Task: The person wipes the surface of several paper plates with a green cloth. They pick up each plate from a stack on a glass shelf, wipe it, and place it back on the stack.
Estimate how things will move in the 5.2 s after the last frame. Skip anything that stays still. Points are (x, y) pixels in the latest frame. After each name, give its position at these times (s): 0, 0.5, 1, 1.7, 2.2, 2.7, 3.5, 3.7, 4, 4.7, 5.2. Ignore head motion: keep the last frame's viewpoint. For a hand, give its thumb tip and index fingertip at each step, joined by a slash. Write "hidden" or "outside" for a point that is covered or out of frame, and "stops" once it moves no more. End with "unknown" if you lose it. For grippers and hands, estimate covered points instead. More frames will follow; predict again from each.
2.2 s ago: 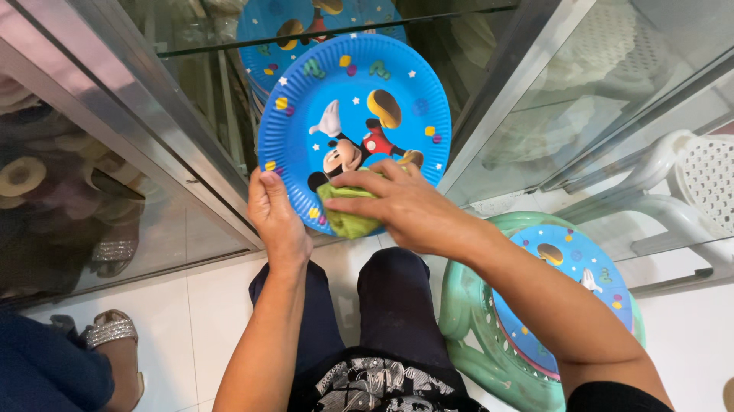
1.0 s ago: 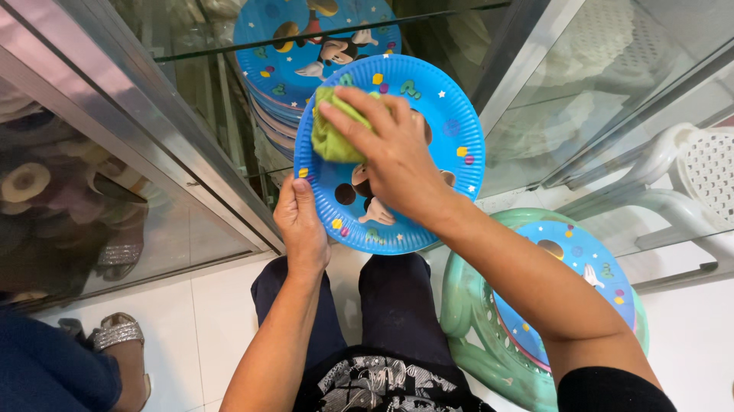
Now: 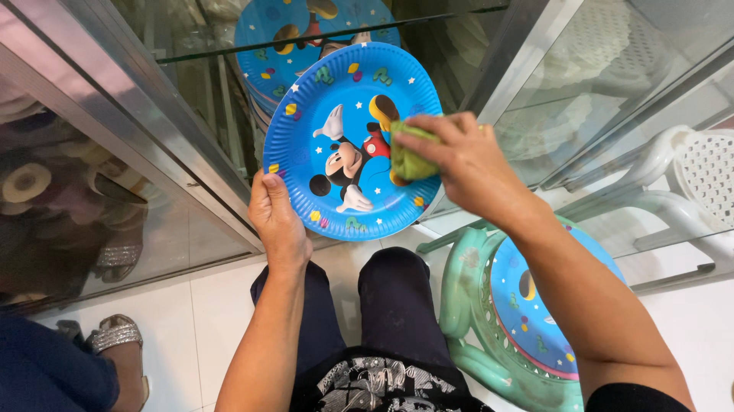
green cloth: (413, 152) (389, 91) (338, 206) (420, 126) (350, 203) (423, 164) (340, 169) (348, 198) (406, 167) (366, 115) (346, 187)
blue ribbed Mickey Mouse paper plate: (354, 142) (391, 156) (367, 152) (364, 145) (375, 148) (355, 146) (378, 156) (367, 151) (360, 151) (395, 163) (359, 135)
left hand: (261, 177)/(285, 167) (297, 181)/(317, 176) (275, 179)/(295, 170) (269, 175)/(293, 168) (284, 176)/(303, 167) (264, 174)/(285, 165) (287, 177)/(306, 169) (276, 176)/(296, 169) (269, 175)/(292, 171) (306, 178)/(323, 172) (269, 153)/(288, 148)
right hand: (447, 164)/(396, 140) (427, 117)/(384, 65) (367, 211)/(310, 203) (447, 148)/(412, 104) (378, 208)/(324, 194) (452, 178)/(407, 152) (367, 185)/(313, 156) (379, 206)/(328, 190) (438, 180)/(389, 153) (395, 135)/(356, 91) (386, 198)/(322, 173)

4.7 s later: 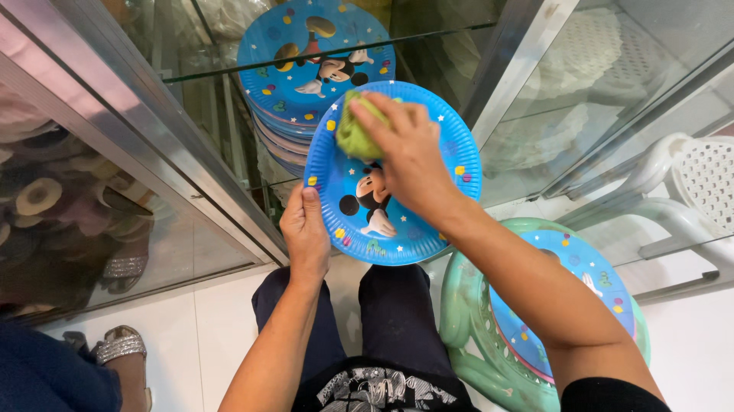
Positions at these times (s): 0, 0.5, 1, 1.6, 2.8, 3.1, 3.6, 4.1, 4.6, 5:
green cloth: (362, 127) (344, 196) (430, 100) (426, 85) (393, 102) (396, 102) (502, 170) (572, 281) (564, 297) (561, 296)
blue ribbed Mickey Mouse paper plate: (392, 173) (358, 146) (318, 81) (310, 57) (314, 69) (316, 68) (321, 94) stops
left hand: (306, 188)/(323, 182) (271, 164)/(290, 159) (233, 103)/(251, 103) (252, 69)/(244, 58) (264, 94)/(234, 80) (264, 93)/(233, 82) (285, 130)/(262, 110) (478, 272)/(482, 253) (497, 292)/(490, 266) (502, 293)/(494, 268)
right hand: (391, 146)/(352, 105) (383, 207)/(320, 183) (443, 128)/(426, 75) (428, 111)/(428, 55) (423, 129)/(387, 83) (427, 131)/(391, 86) (502, 192)/(496, 142) (565, 300)/(570, 260) (557, 313)/(563, 276) (555, 312)/(560, 275)

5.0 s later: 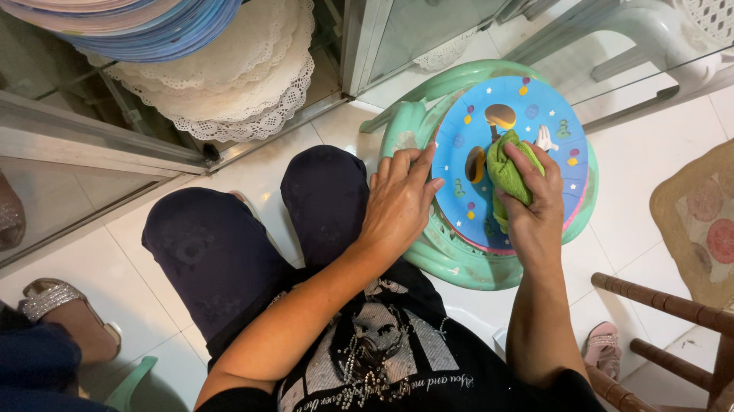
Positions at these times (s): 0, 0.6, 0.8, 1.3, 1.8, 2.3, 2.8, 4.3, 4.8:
green cloth: (512, 171) (507, 168) (509, 168) (481, 158) (378, 138) outside (121, 45) outside (164, 100)
light blue Mickey Mouse paper plate: (509, 162) (524, 160) (531, 159) (499, 148) (383, 63) (285, 45) (229, 28) (173, 3) outside
left hand: (441, 181)/(430, 147) (467, 188)/(469, 149) (482, 193)/(480, 143) (435, 158)/(441, 132) (276, 116)/(287, 85) (161, 124)/(178, 81) (86, 112)/(135, 106) (19, 100)/(82, 111) outside
right hand: (502, 190)/(512, 144) (499, 187)/(507, 142) (500, 190)/(510, 142) (469, 180)/(480, 129) (394, 159)/(347, 135) outside (206, 58)/(54, 39) outside (243, 90)/(99, 102)

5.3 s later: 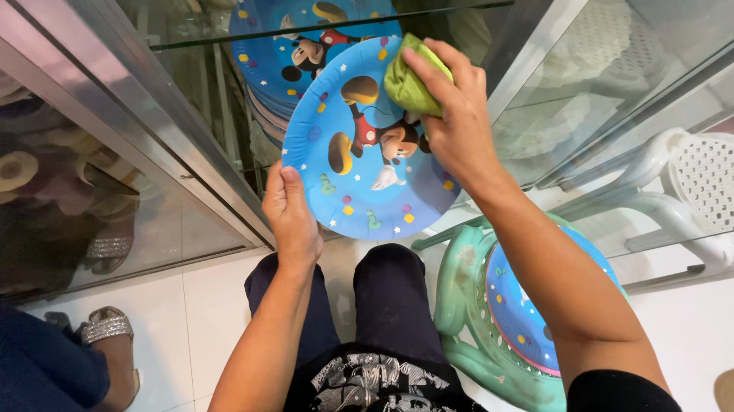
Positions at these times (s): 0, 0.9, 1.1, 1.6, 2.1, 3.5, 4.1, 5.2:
green cloth: (414, 78) (354, 201) (392, 180) (389, 109) (343, 192) (331, 170) (424, 140) (334, 182)
light blue Mickey Mouse paper plate: (372, 138) (356, 132) (351, 132) (382, 140) (371, 133) (379, 139) (359, 131) (379, 137)
left hand: (286, 170)/(305, 164) (264, 165)/(287, 157) (259, 166)/(284, 159) (291, 168)/(311, 167) (281, 163)/(301, 159) (285, 165)/(305, 161) (263, 164)/(284, 157) (285, 165)/(304, 158)
right hand: (443, 116)/(406, 56) (398, 201)/(333, 198) (434, 179)/(370, 175) (414, 144)/(377, 91) (388, 190)/(320, 190) (379, 174)/(307, 157) (462, 155)/(411, 130) (374, 188)/(314, 171)

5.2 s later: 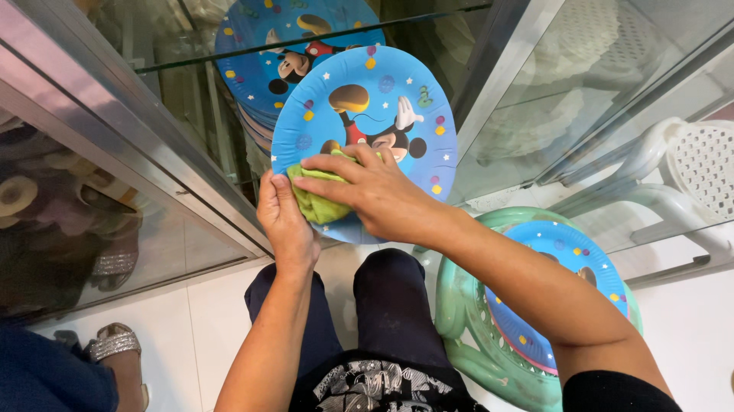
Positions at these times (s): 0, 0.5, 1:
green cloth: (320, 192) (411, 117) (360, 120)
light blue Mickey Mouse paper plate: (365, 144) (356, 140) (388, 149)
left hand: (273, 177)/(292, 169) (263, 173)/(284, 165) (297, 171)/(317, 173)
right hand: (361, 195)/(299, 182) (441, 139)/(401, 98) (402, 141)/(347, 98)

